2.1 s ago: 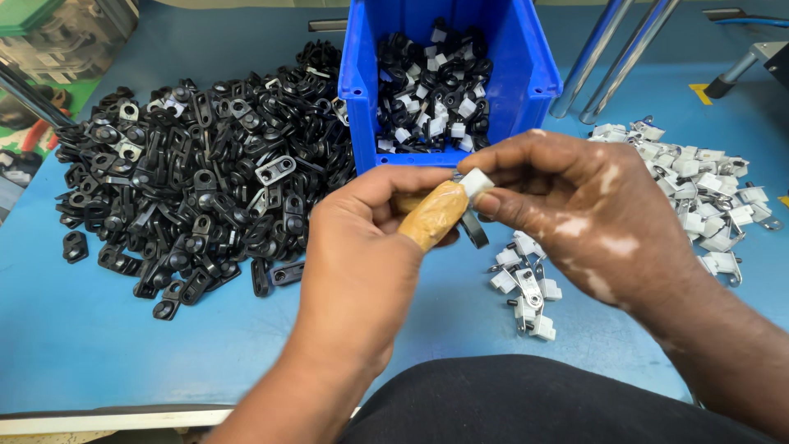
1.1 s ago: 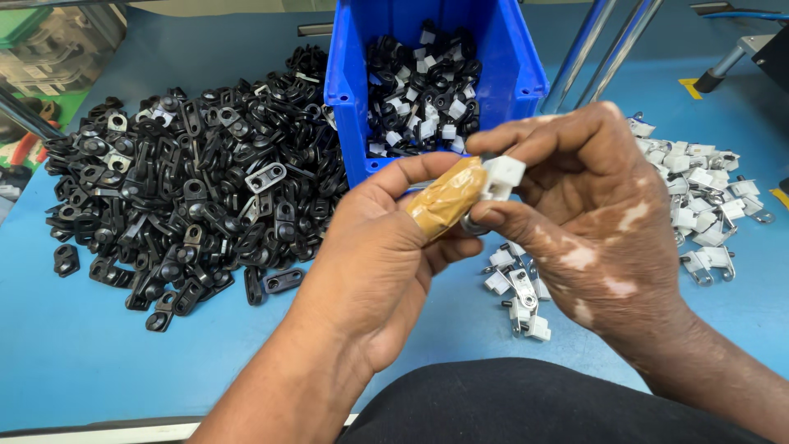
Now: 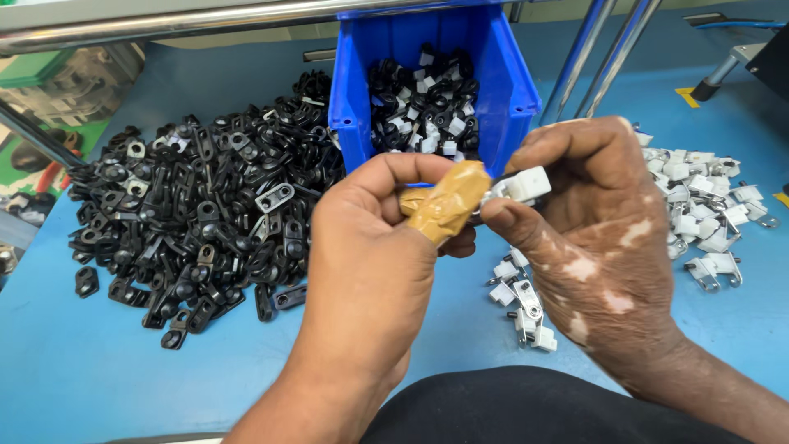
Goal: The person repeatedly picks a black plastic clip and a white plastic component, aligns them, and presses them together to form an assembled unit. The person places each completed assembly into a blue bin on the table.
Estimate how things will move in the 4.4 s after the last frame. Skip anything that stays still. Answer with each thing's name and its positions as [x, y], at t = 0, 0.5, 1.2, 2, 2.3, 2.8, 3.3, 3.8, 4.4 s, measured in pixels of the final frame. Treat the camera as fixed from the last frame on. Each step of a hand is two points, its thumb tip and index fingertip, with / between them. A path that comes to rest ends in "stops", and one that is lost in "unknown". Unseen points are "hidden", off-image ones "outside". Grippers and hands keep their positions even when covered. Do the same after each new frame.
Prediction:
white plastic component with metal tab: [524, 186] [515, 172] [473, 234] [479, 255] [488, 174] hidden hidden hidden hidden
black plastic clip: [491, 191] [460, 168] [468, 204] [472, 179] [473, 171] hidden hidden hidden hidden
black plastic clip: hidden hidden hidden hidden [339, 280] [344, 287] [383, 328] [414, 297] [423, 260]
white plastic component with metal tab: hidden hidden hidden hidden hidden [505, 272] [467, 283] [428, 276] [444, 235]
left hand: [464, 182]/[463, 162] [437, 150]/[438, 130] [446, 195]/[444, 161] [452, 244]/[453, 216] [402, 320]/[398, 308] [355, 304]/[338, 280] [364, 351]/[383, 304] [389, 320]/[406, 273] [394, 243]/[418, 247]
right hand: [500, 204]/[533, 153] [481, 197]/[492, 164] [456, 273]/[488, 208] [443, 289]/[479, 215] [478, 245]/[491, 171] [511, 281]/[522, 271] [454, 309]/[467, 281] [435, 281]/[421, 268] [455, 256]/[449, 222]

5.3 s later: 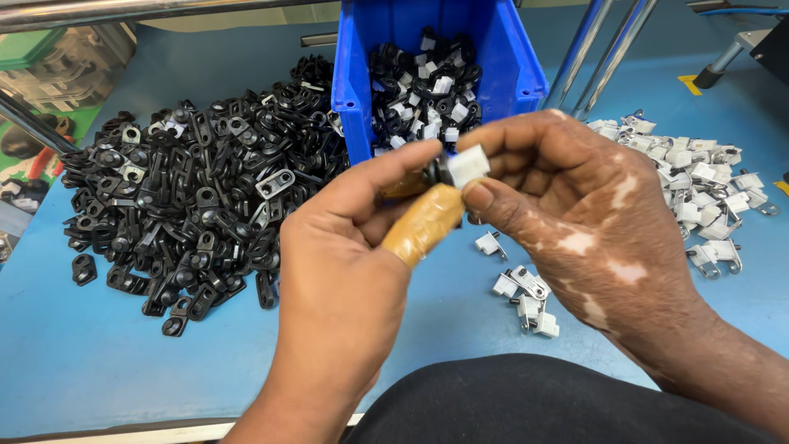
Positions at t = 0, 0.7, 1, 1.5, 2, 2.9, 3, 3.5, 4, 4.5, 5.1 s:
black plastic clip: [441, 173] [471, 171] [475, 171] [491, 163] [484, 171] [473, 194] [481, 188] [483, 194] [446, 248] hidden hidden
white plastic component with metal tab: [467, 166] [501, 162] [515, 153] [539, 165] [526, 182] [479, 224] [486, 217] [484, 221] [459, 255] hidden hidden
left hand: [439, 215]/[433, 159] [454, 161]/[456, 133] [446, 169]/[446, 152] [461, 161]/[448, 146] [447, 193]/[436, 145] [456, 177]/[450, 150] [455, 185]/[452, 152] [458, 193]/[456, 152] [407, 216]/[426, 213] [417, 253]/[413, 232] [387, 275]/[385, 250]
right hand: [470, 199]/[469, 160] [483, 197]/[525, 137] [492, 183]/[536, 132] [494, 177]/[512, 131] [484, 190]/[500, 151] [456, 271]/[503, 197] [456, 272]/[508, 193] [455, 262]/[511, 190] [448, 299]/[459, 249] [528, 191]/[536, 184] [516, 249]/[529, 255]

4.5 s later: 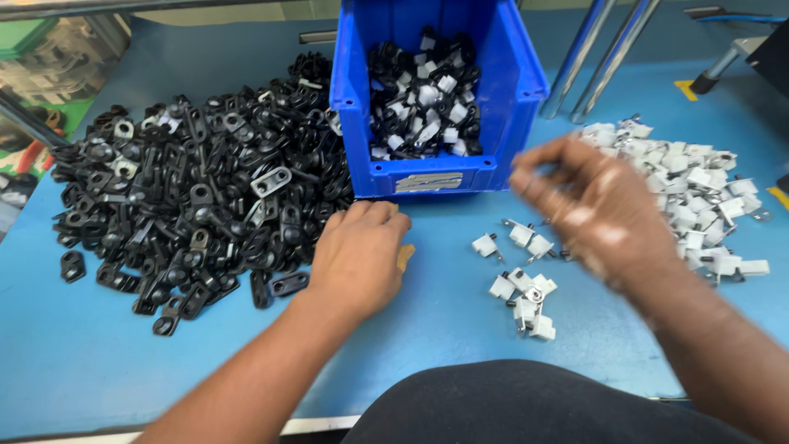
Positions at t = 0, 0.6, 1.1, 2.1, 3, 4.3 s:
white plastic component with metal tab: hidden hidden hidden hidden [487, 251] [494, 225]
left hand: [407, 251]/[402, 230] [376, 275]/[374, 250] [369, 270]/[358, 229] [392, 279]/[358, 227] [385, 252]/[377, 238] [385, 248]/[387, 229]
right hand: [517, 189]/[524, 181] [505, 247]/[518, 253] [452, 287]/[462, 260] [477, 262]/[491, 235] [496, 265]/[498, 240] [503, 244]/[513, 238]

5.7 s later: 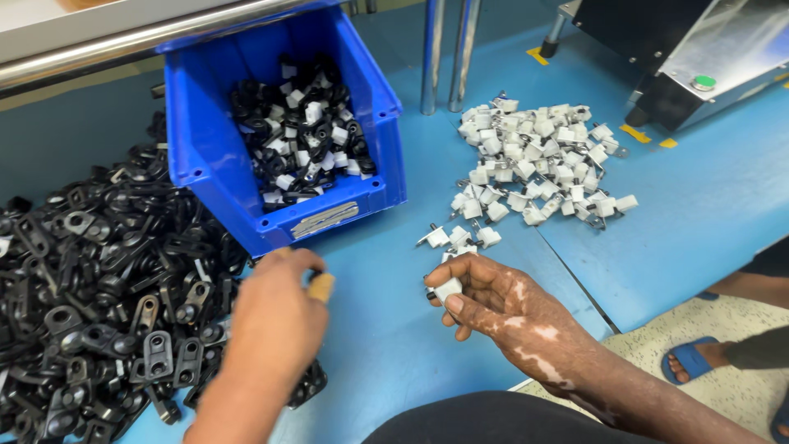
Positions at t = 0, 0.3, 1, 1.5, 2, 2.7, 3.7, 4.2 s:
white plastic component with metal tab: [446, 291] [474, 284] [458, 290] [452, 297] [437, 313] [420, 318] [417, 238] [406, 268]
black plastic clip: hidden hidden hidden hidden hidden [193, 260] [360, 273] [379, 273]
left hand: [328, 287]/[326, 269] [331, 282]/[324, 260] [298, 290]/[312, 256] [310, 294]/[326, 263] [318, 295]/[329, 266] [192, 300]/[190, 257] [320, 257]/[358, 252] [351, 262]/[388, 266]
right hand: [446, 300]/[432, 293] [470, 299]/[456, 290] [456, 293]/[441, 288] [451, 298]/[435, 296] [435, 323]/[423, 311] [417, 325]/[406, 321] [428, 268]/[423, 231] [428, 285]/[410, 247]

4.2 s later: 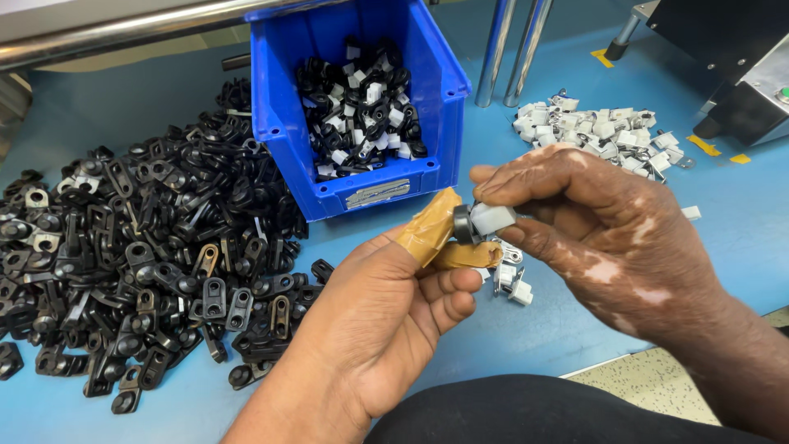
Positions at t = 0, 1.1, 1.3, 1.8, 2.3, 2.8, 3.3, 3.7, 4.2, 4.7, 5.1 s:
white plastic component with metal tab: [492, 220] [512, 188] [515, 205] [523, 206] [554, 188] [562, 187] [523, 193] [508, 223] [503, 237] [507, 228] [484, 299]
black plastic clip: [462, 224] [492, 220] [489, 244] [494, 220] [529, 181] [507, 179] [486, 170] [494, 183] [507, 203] [505, 191] [490, 278]
left hand: [436, 213]/[467, 223] [464, 218]/[465, 183] [465, 221]/[464, 179] [473, 218]/[474, 185] [474, 209]/[471, 170] [478, 203]/[474, 154] [454, 201]/[454, 144] [470, 176]/[476, 139] [460, 189]/[473, 158] [460, 202]/[463, 163] [365, 243]/[383, 229]
right hand: [510, 238]/[498, 201] [520, 225]/[528, 170] [516, 235]/[527, 182] [527, 236]/[548, 186] [525, 219]/[548, 159] [511, 199]/[527, 165] [492, 221]/[513, 179] [480, 263]/[530, 183] [463, 285]/[556, 136] [465, 265]/[533, 141] [461, 248]/[467, 224]

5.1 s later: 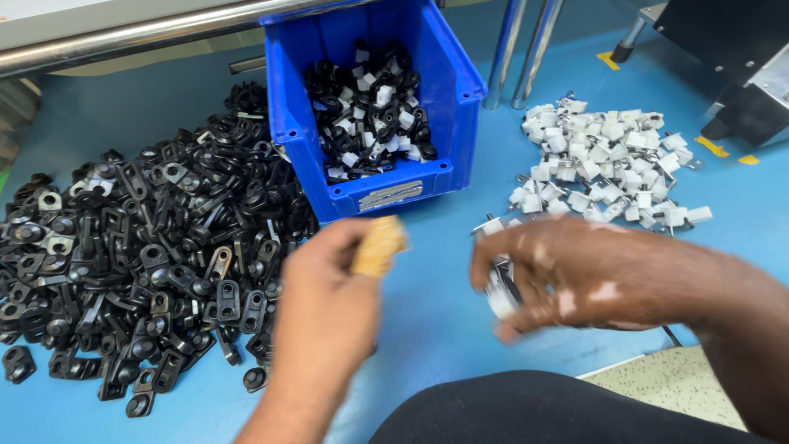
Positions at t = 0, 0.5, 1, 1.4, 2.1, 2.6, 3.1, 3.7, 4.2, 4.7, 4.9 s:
black plastic clip: hidden hidden [414, 278] [452, 265] [449, 256] [456, 234] [473, 222] [497, 197] [531, 157] [504, 144] hidden
white plastic component with metal tab: hidden hidden [516, 245] [469, 250] [483, 220] [480, 224] [493, 193] [524, 190] [559, 161] [565, 158] [515, 162]
left hand: [381, 243]/[397, 228] [344, 277]/[327, 267] [391, 265]/[401, 262] [422, 264]/[438, 248] [424, 232]/[446, 247] [433, 226]/[450, 236] [439, 230]/[435, 181] [471, 206]/[463, 169] [481, 202]/[463, 152] [474, 172]/[457, 126] [455, 164]/[434, 120]
right hand: [477, 247]/[482, 223] [524, 231]/[523, 215] [503, 257]/[510, 243] [466, 257]/[469, 244] [493, 235]/[485, 203] [498, 236]/[485, 202] [493, 225]/[500, 165] [512, 213]/[541, 158] [524, 191]/[557, 132] [506, 172]/[523, 144] [488, 195]/[499, 149]

